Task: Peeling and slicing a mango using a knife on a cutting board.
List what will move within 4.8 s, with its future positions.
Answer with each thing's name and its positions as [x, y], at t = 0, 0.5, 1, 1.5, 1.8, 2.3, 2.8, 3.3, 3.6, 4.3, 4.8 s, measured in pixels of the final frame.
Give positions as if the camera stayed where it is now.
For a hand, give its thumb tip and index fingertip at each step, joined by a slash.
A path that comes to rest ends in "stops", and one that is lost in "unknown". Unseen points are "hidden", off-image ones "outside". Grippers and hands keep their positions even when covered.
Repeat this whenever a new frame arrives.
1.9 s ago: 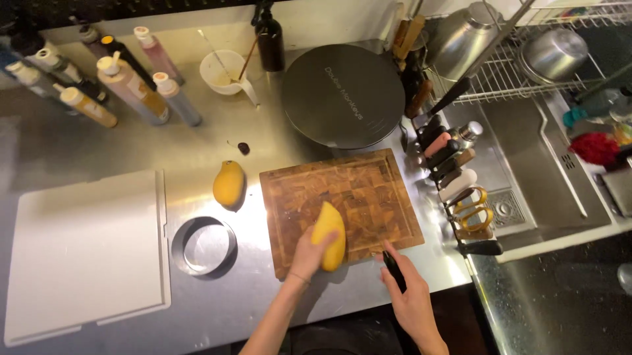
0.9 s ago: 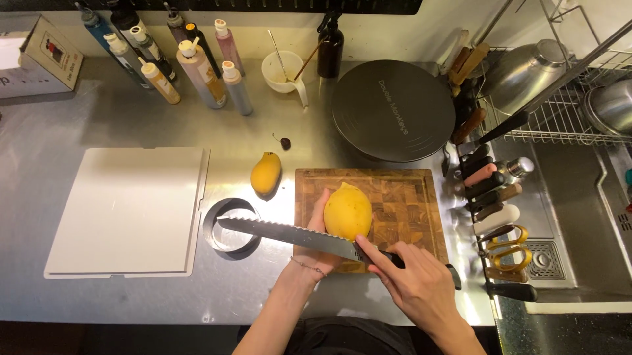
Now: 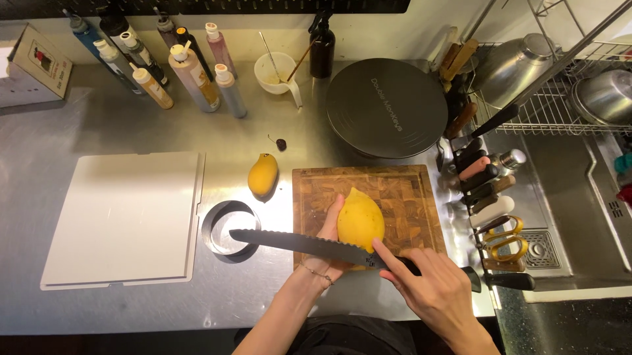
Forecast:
large yellow mango: [360, 223] [361, 222] [363, 223] [362, 221] [361, 222] [360, 224] [360, 226] [360, 226] [360, 225] [363, 232] [365, 238]
long serrated knife with black handle: [352, 254] [350, 255] [348, 249] [347, 246] [347, 245] [344, 242] [343, 238] [344, 232] [345, 224] [346, 219] [347, 217]
left hand: [335, 196]/[367, 206] [334, 199]/[365, 206] [337, 203]/[356, 193] [336, 204]/[351, 191] [335, 205]/[350, 190] [335, 208]/[348, 191] [335, 211]/[346, 190] [336, 212]/[345, 188] [341, 216]/[342, 188] [345, 219]/[347, 189] [347, 223]/[352, 196]
right hand: [381, 273]/[377, 240] [383, 275]/[379, 238] [386, 272]/[381, 236] [386, 271]/[382, 232] [387, 268]/[382, 231] [386, 266]/[382, 229] [387, 264]/[382, 226] [387, 259]/[382, 223] [389, 252]/[383, 220] [389, 245]/[382, 212] [391, 244]/[383, 210]

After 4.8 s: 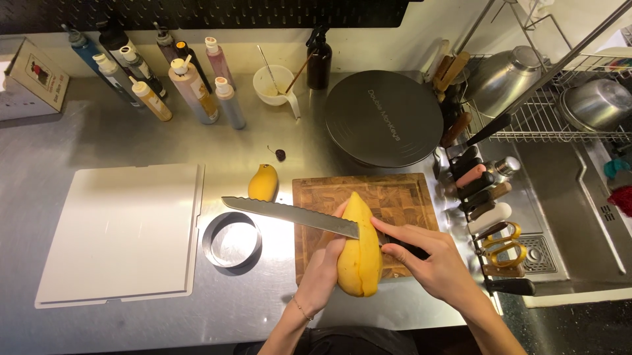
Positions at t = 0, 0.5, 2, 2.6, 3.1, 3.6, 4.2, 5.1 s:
large yellow mango: [358, 246] [360, 253] [348, 266] [337, 229] [325, 229] [329, 215] [331, 217] [339, 230]
long serrated knife with black handle: [341, 226] [343, 227] [360, 228] [363, 228] [359, 200] [322, 244] [326, 243] [327, 234]
left hand: [340, 231]/[345, 205] [341, 235]/[367, 238] [354, 269]/[349, 246] [356, 237]/[328, 209] [312, 204]/[334, 210] [300, 198]/[334, 200] [299, 201]/[332, 202] [312, 214]/[327, 196]
right hand: [384, 251]/[376, 218] [385, 248]/[375, 216] [397, 251]/[393, 209] [376, 232]/[379, 223] [367, 236]/[365, 221] [356, 266]/[348, 235] [358, 266]/[350, 237] [368, 262]/[360, 229]

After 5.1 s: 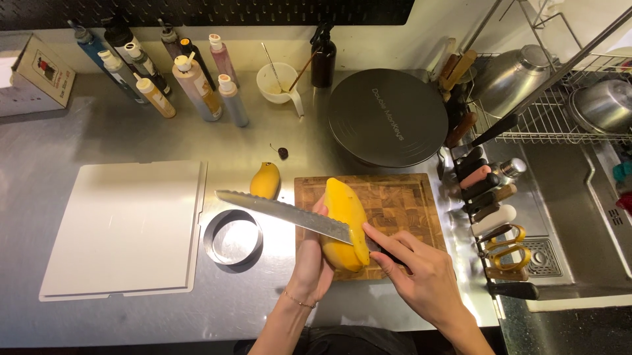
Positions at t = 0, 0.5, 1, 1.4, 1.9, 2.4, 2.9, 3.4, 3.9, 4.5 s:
large yellow mango: [345, 225] [350, 238] [353, 248] [355, 257] [354, 272] [294, 227] [315, 213] [315, 213] [325, 216] [335, 223]
long serrated knife with black handle: [334, 229] [340, 223] [345, 217] [346, 216] [348, 216] [362, 198] [316, 240] [311, 239] [316, 237] [325, 233]
left hand: [318, 209]/[332, 191] [326, 220]/[339, 200] [336, 229]/[351, 211] [338, 232]/[354, 216] [339, 237]/[372, 248] [275, 209]/[302, 205] [287, 201]/[325, 196] [282, 201]/[330, 199] [294, 202]/[336, 197] [302, 207]/[341, 203]
right hand: [374, 257]/[367, 225] [379, 252]/[374, 217] [382, 244]/[377, 210] [384, 243]/[378, 208] [390, 241]/[377, 217] [387, 231]/[375, 212] [346, 261]/[340, 229] [342, 261]/[335, 231] [350, 260]/[345, 230] [368, 261]/[360, 227]

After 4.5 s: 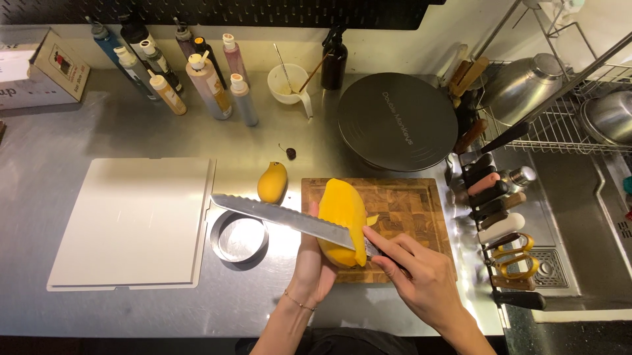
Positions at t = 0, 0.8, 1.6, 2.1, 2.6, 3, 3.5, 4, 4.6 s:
large yellow mango: [342, 223] [345, 235] [351, 252] [349, 267] [348, 276] [317, 266] [318, 225] [327, 216] [330, 221]
long serrated knife with black handle: [332, 233] [335, 221] [344, 212] [346, 217] [351, 214] [346, 208] [371, 197] [318, 241] [316, 240]
left hand: [309, 207]/[347, 204] [312, 217]/[348, 214] [323, 227]/[357, 221] [326, 233]/[358, 229] [328, 235]/[365, 241] [311, 237]/[329, 234] [297, 211]/[333, 205] [297, 206]/[343, 203] [300, 207]/[343, 201]
right hand: [374, 261]/[367, 227] [379, 250]/[371, 215] [387, 242]/[382, 210] [394, 244]/[382, 217] [396, 239]/[379, 220] [378, 232]/[371, 215] [394, 237]/[395, 212] [350, 266]/[345, 236] [354, 268]/[353, 229]

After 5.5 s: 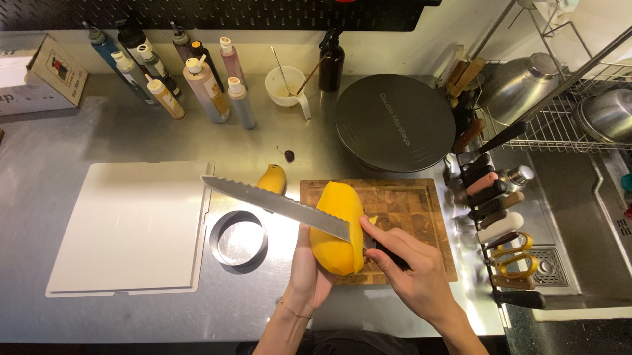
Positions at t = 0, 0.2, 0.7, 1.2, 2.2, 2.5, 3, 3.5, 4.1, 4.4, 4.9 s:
large yellow mango: [337, 228] [338, 231] [338, 235] [342, 247] [347, 272] [348, 273] [349, 264] [319, 226] [318, 216] [320, 212] [325, 211]
long serrated knife with black handle: [324, 222] [326, 220] [328, 210] [333, 208] [344, 224] [352, 218] [351, 205] [377, 190] [377, 226] [323, 237] [322, 250]
left hand: [306, 215]/[345, 210] [307, 214]/[345, 212] [304, 213]/[348, 211] [310, 218]/[346, 212] [317, 228]/[360, 228] [319, 227]/[366, 236] [324, 222]/[359, 234] [298, 209]/[327, 207] [294, 205]/[331, 196] [292, 198]/[334, 193] [295, 196]/[338, 204]
right hand: [368, 255]/[366, 218] [369, 253]/[368, 213] [371, 243]/[369, 208] [378, 240]/[372, 210] [398, 253]/[384, 226] [401, 252]/[382, 219] [397, 233]/[384, 217] [399, 220]/[405, 194] [388, 249]/[382, 225] [366, 265]/[364, 228] [358, 271]/[356, 226]

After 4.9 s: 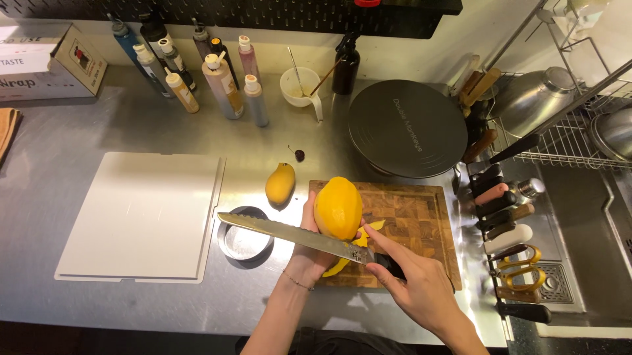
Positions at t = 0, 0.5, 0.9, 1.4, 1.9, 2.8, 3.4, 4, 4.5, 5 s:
large yellow mango: [338, 209] [328, 211] [328, 210] [330, 211] [333, 217] [340, 228] [350, 242] [354, 257] [338, 249] [311, 215]
long serrated knife with black handle: [334, 247] [320, 238] [313, 230] [313, 226] [317, 218] [328, 200] [337, 195] [358, 191] [373, 184] [373, 193]
left hand: [309, 191]/[352, 203] [303, 199]/[342, 189] [303, 200]/[343, 192] [304, 204]/[343, 193] [305, 209]/[345, 198] [314, 210]/[347, 203] [327, 216]/[360, 214] [329, 221]/[367, 224] [320, 223]/[349, 226] [287, 202]/[318, 199]
right hand: [369, 270]/[369, 226] [359, 270]/[359, 235] [352, 265]/[350, 234] [355, 263]/[355, 234] [359, 258]/[360, 227] [371, 242]/[376, 207] [387, 241]/[388, 207] [403, 237]/[393, 200] [406, 230]/[405, 209] [387, 240]/[388, 216]

